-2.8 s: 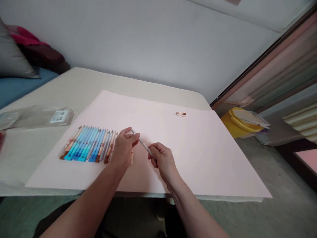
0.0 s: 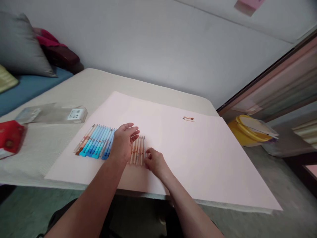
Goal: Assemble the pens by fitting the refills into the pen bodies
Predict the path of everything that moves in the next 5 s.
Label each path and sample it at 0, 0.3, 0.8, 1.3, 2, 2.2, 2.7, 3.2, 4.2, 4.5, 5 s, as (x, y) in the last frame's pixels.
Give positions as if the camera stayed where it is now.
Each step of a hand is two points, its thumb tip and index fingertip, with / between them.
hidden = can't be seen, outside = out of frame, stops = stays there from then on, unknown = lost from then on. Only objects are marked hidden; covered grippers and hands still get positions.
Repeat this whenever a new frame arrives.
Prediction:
orange pen body with brown end: (189, 118) (189, 118) (189, 118) (190, 117) (181, 126) (169, 137) (161, 145) (167, 148) stops
cream pen front barrel: (188, 121) (188, 121) (188, 121) (188, 120) (180, 129) (168, 141) (158, 149) (161, 152) (158, 152) (156, 148) (147, 138)
thin pen refill: (186, 119) (186, 119) (186, 119) (186, 118) (179, 127) (167, 139) (159, 147) (161, 149) (157, 148) (158, 144) (166, 140)
left hand: (137, 128)/(134, 124) (139, 128)/(135, 125) (150, 133)/(147, 130) (147, 130)/(144, 129) (147, 129)/(145, 128) (146, 128)/(144, 127) (147, 132)/(145, 131) (157, 140)/(154, 139) (161, 152)/(159, 150) (159, 147)/(158, 148) (146, 138)/(145, 136)
right hand: (148, 160)/(145, 155) (150, 158)/(146, 153) (170, 143)/(168, 143) (191, 120)/(189, 118) (180, 129)/(181, 130) (171, 141)/(170, 140) (162, 151)/(162, 150) (170, 151)/(170, 152) (161, 156)/(160, 152) (159, 154)/(162, 154) (173, 145)/(170, 146)

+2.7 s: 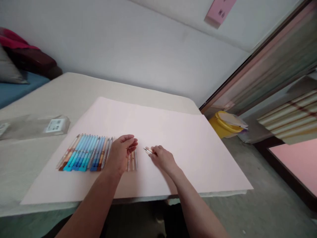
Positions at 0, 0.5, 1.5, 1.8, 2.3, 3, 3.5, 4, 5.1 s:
cream pen front barrel: (149, 153) (152, 155) (150, 156) (147, 153) (137, 144) (138, 143) (141, 144) (143, 146) (132, 141)
thin pen refill: (149, 151) (152, 153) (148, 152) (149, 149) (155, 144) (155, 150) (153, 151) (151, 151) (143, 144)
left hand: (135, 139)/(133, 137) (147, 145)/(144, 144) (151, 156)/(150, 154) (149, 152)/(148, 153) (135, 144)/(135, 142) (136, 141)/(134, 142) (143, 144)/(139, 144) (148, 147)/(146, 147) (131, 140)/(131, 141)
right hand: (152, 155)/(152, 154) (160, 153)/(160, 154) (151, 159)/(150, 155) (149, 158)/(152, 158) (161, 148)/(159, 149) (160, 151)/(156, 152) (157, 151)/(153, 153) (153, 152)/(157, 153) (161, 149)/(159, 149)

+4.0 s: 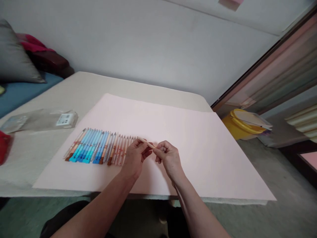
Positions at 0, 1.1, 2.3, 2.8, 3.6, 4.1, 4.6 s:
orange pen body with brown end: (156, 147) (156, 147) (154, 146) (152, 146) (153, 147) (149, 147) (147, 149)
cream pen front barrel: (143, 141) (133, 136) (133, 138) (136, 138) (138, 136) (134, 136) (138, 135)
thin pen refill: (152, 146) (144, 139) (143, 141) hidden hidden hidden hidden
left hand: (148, 142)/(148, 142) (133, 135)/(132, 135) (135, 136)/(132, 137) (140, 137)/(138, 138) (141, 137)/(140, 137) (141, 135)/(140, 137) (143, 137)/(142, 137)
right hand: (154, 148)/(158, 149) (164, 145)/(163, 145) (158, 148)/(156, 148) (157, 148)/(154, 149) (155, 149)/(152, 149) (151, 150)/(150, 151) (149, 150)/(147, 153)

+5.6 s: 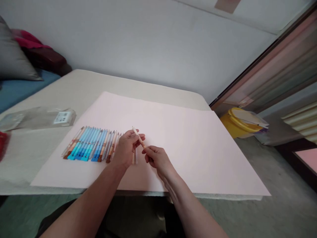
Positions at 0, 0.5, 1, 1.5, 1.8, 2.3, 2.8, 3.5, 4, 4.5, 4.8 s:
orange pen body with brown end: (144, 146) (144, 146) (143, 145) (142, 146) (143, 146) (143, 146) (142, 146) (140, 146) (140, 147) (146, 162) (143, 157)
cream pen front barrel: (136, 133) (136, 132) (135, 132) (134, 133) (136, 133) (135, 133) (132, 133) (129, 132) (129, 132) (141, 142) (140, 141)
left hand: (140, 134)/(139, 131) (139, 133)/(138, 129) (140, 133)/(138, 131) (140, 133)/(135, 129) (139, 133)/(134, 127) (138, 133)/(133, 127) (135, 133)/(131, 129) (131, 132)/(129, 128) (131, 132)/(128, 128) (137, 137)/(132, 133) (122, 130)/(117, 128)
right hand: (146, 147)/(143, 153) (145, 147)/(143, 153) (145, 147)/(143, 153) (145, 147)/(143, 154) (145, 147)/(143, 153) (145, 147)/(143, 154) (150, 142)/(144, 148) (145, 153)/(144, 150) (144, 154)/(144, 150) (145, 157)/(143, 152) (144, 153)/(141, 151)

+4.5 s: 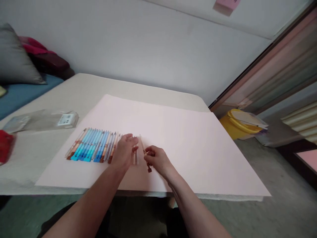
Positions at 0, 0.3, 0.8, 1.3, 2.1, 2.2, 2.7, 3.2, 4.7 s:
orange pen body with brown end: (147, 162) (144, 158) (141, 158) (139, 158) stops
left hand: (138, 138)/(133, 134) (123, 131)/(119, 129) (116, 130)/(113, 128) (117, 131)/(115, 128) (154, 169)/(156, 162) (153, 170)/(156, 160) (154, 183)/(156, 179) outside/(77, 232) outside/(85, 225)
right hand: (145, 158)/(144, 153) (144, 154)/(142, 151) (144, 156)/(142, 154) (143, 156)/(142, 156) (154, 148)/(155, 139) (153, 148)/(155, 139) (152, 147)/(154, 139) (156, 147)/(155, 145) (186, 207)/(187, 201)

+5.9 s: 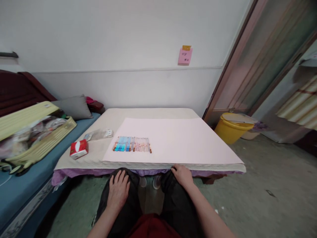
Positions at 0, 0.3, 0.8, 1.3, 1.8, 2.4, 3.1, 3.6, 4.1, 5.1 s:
left hand: (128, 181)/(129, 175) (136, 163)/(133, 153) (140, 156)/(134, 148) (139, 154)/(131, 147) (138, 154)/(130, 148) (137, 155)/(131, 148) (134, 154)/(128, 149) (135, 155)/(131, 149) (135, 155)/(131, 149) (140, 160)/(140, 159)

